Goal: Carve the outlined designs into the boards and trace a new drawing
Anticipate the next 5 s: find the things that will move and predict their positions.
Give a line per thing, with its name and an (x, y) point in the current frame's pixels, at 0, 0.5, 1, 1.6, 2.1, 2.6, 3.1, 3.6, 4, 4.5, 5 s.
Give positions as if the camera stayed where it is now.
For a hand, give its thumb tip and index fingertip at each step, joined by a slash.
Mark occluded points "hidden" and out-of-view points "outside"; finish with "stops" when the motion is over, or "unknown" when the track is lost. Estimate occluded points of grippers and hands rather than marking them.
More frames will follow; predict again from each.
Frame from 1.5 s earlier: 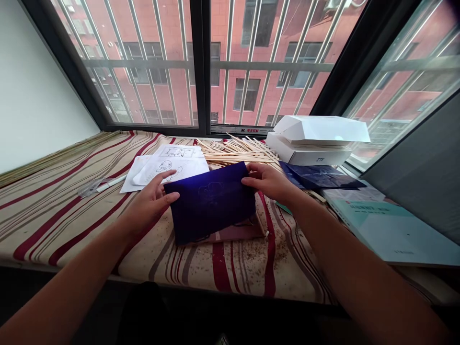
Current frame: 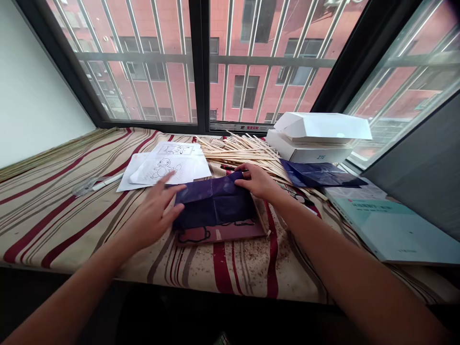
dark blue carbon paper sheet: (214, 201) (226, 202) (209, 205) (211, 204) (214, 205) (234, 211) (234, 211) (234, 211) (234, 211) (234, 211) hidden
white sheet with cartoon line drawings: (172, 164) (172, 164) (172, 164) (171, 159) (170, 160) (195, 165) (217, 168) (222, 191) (222, 192) (213, 189) (216, 189)
left hand: (186, 204)/(186, 188) (215, 231)/(218, 205) (185, 202)/(193, 181) (164, 179)/(169, 176) (149, 167)/(156, 171) (198, 189)/(211, 175) (193, 210)/(212, 194) (179, 220)/(205, 208) (185, 223)/(205, 211) (169, 208)/(187, 193) (173, 213)/(195, 201)
right hand: (234, 182)/(233, 172) (246, 186)/(241, 172) (222, 205)/(217, 202) (226, 202)/(221, 201) (227, 202)/(221, 201) (243, 156)/(233, 166) (239, 169)/(240, 156) (247, 190)/(243, 182) (244, 188)/(245, 178) (243, 187)/(241, 175) (245, 182)/(242, 173)

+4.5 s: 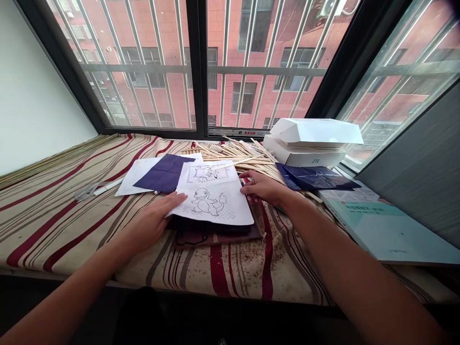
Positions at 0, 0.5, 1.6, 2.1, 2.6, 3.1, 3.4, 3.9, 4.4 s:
white sheet with cartoon line drawings: (211, 194) (214, 193) (215, 197) (221, 204) (225, 206) stops
black pen with red trim: hidden hidden hidden hidden hidden hidden hidden (276, 161) (291, 146)
left hand: (169, 211)/(186, 197) (172, 217)/(194, 205) (189, 213)/(187, 196) (192, 231)/(193, 210) (194, 230)/(196, 209) (218, 232)/(227, 215) (218, 232)/(228, 215) (209, 230)/(220, 213) (191, 211)/(189, 193)
right hand: (240, 191)/(239, 180) (242, 186)/(240, 177) (249, 205)/(248, 191) (262, 214)/(260, 201) (284, 181)/(277, 179) (248, 173)/(242, 173) (255, 176)/(253, 175) (281, 169)/(281, 167) (276, 166)/(273, 162)

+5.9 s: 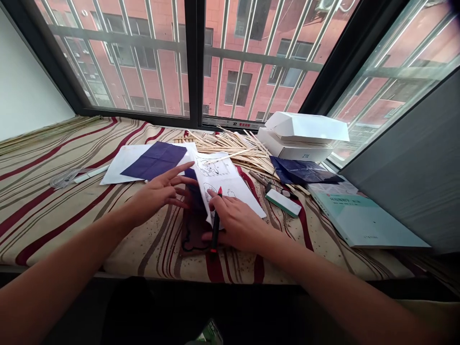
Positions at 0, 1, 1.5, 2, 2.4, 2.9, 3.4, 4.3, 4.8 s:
dark blue carbon paper sheet: (193, 189) (212, 203) (198, 200) (205, 205) (198, 210) (175, 203) (197, 209) (172, 210) (169, 211)
white sheet with cartoon line drawings: (224, 187) (254, 164) (254, 164) (234, 169) (212, 173) (205, 182) (201, 174) (206, 184) (204, 184)
black pen with red trim: (216, 222) (309, 185) (311, 185) (275, 202) (240, 220) (222, 234) (235, 220) (218, 232) (217, 231)
left hand: (181, 195)/(193, 165) (172, 197)/(176, 195) (173, 180)/(166, 178) (177, 190)/(175, 177) (187, 194)/(187, 191) (188, 199)/(193, 181) (189, 198)/(191, 182) (190, 198)/(188, 182) (185, 198)/(188, 181)
right hand: (207, 235)/(208, 208) (283, 161)/(284, 170) (286, 161)/(287, 170) unknown

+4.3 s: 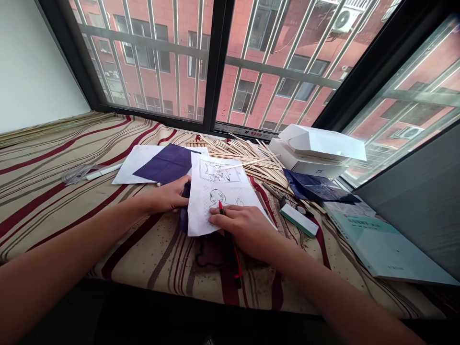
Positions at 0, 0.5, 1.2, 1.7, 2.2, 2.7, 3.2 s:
black pen with red trim: (231, 245) (231, 245) (224, 245) (238, 238) (242, 240) (252, 240) (272, 251)
left hand: (205, 206)/(201, 187) (200, 206)/(201, 187) (196, 197)/(208, 192) (207, 207)/(214, 203) (206, 213)/(215, 204) (210, 220)/(215, 206) (216, 226)/(215, 205)
right hand: (221, 223)/(211, 220) (213, 226)/(206, 221) (204, 238)/(203, 225) (223, 222)/(218, 217) (224, 225)/(219, 219) (234, 232)/(226, 224) (247, 237)/(239, 238)

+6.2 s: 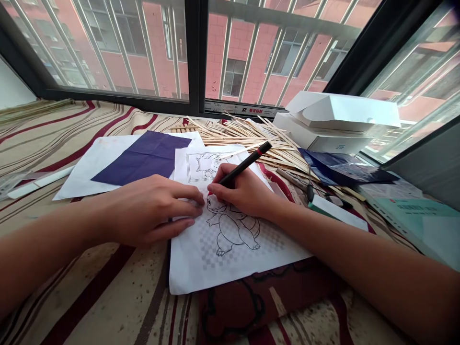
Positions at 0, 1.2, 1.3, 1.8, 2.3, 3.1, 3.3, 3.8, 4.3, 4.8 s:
right hand: (207, 189)/(218, 188) (209, 187)/(219, 188) (209, 187)/(219, 188) (210, 187)/(220, 187) (211, 185)/(221, 186) (215, 184)/(224, 185) (215, 183)/(224, 184) (208, 192)/(218, 192) stops

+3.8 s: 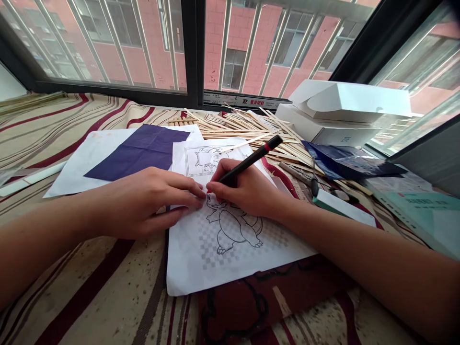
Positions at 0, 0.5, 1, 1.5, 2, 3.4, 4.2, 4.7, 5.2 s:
black pen with red trim: (247, 163) (246, 164) (246, 162) (246, 161) (245, 161) (254, 154) stops
left hand: (187, 208)/(205, 213) (185, 208)/(204, 212) (185, 208)/(205, 212) (185, 209)/(205, 213) (185, 208)/(205, 212) (188, 208)/(205, 212) (193, 213)/(219, 202) (195, 222)/(223, 202) (195, 222)/(223, 201)
right hand: (207, 187)/(218, 187) (207, 189)/(218, 189) (207, 190)/(217, 188) (206, 187)/(217, 186) (207, 184)/(218, 185) (216, 179)/(226, 179) (217, 181)/(227, 179) (219, 177)/(229, 179) (221, 179)/(232, 179)

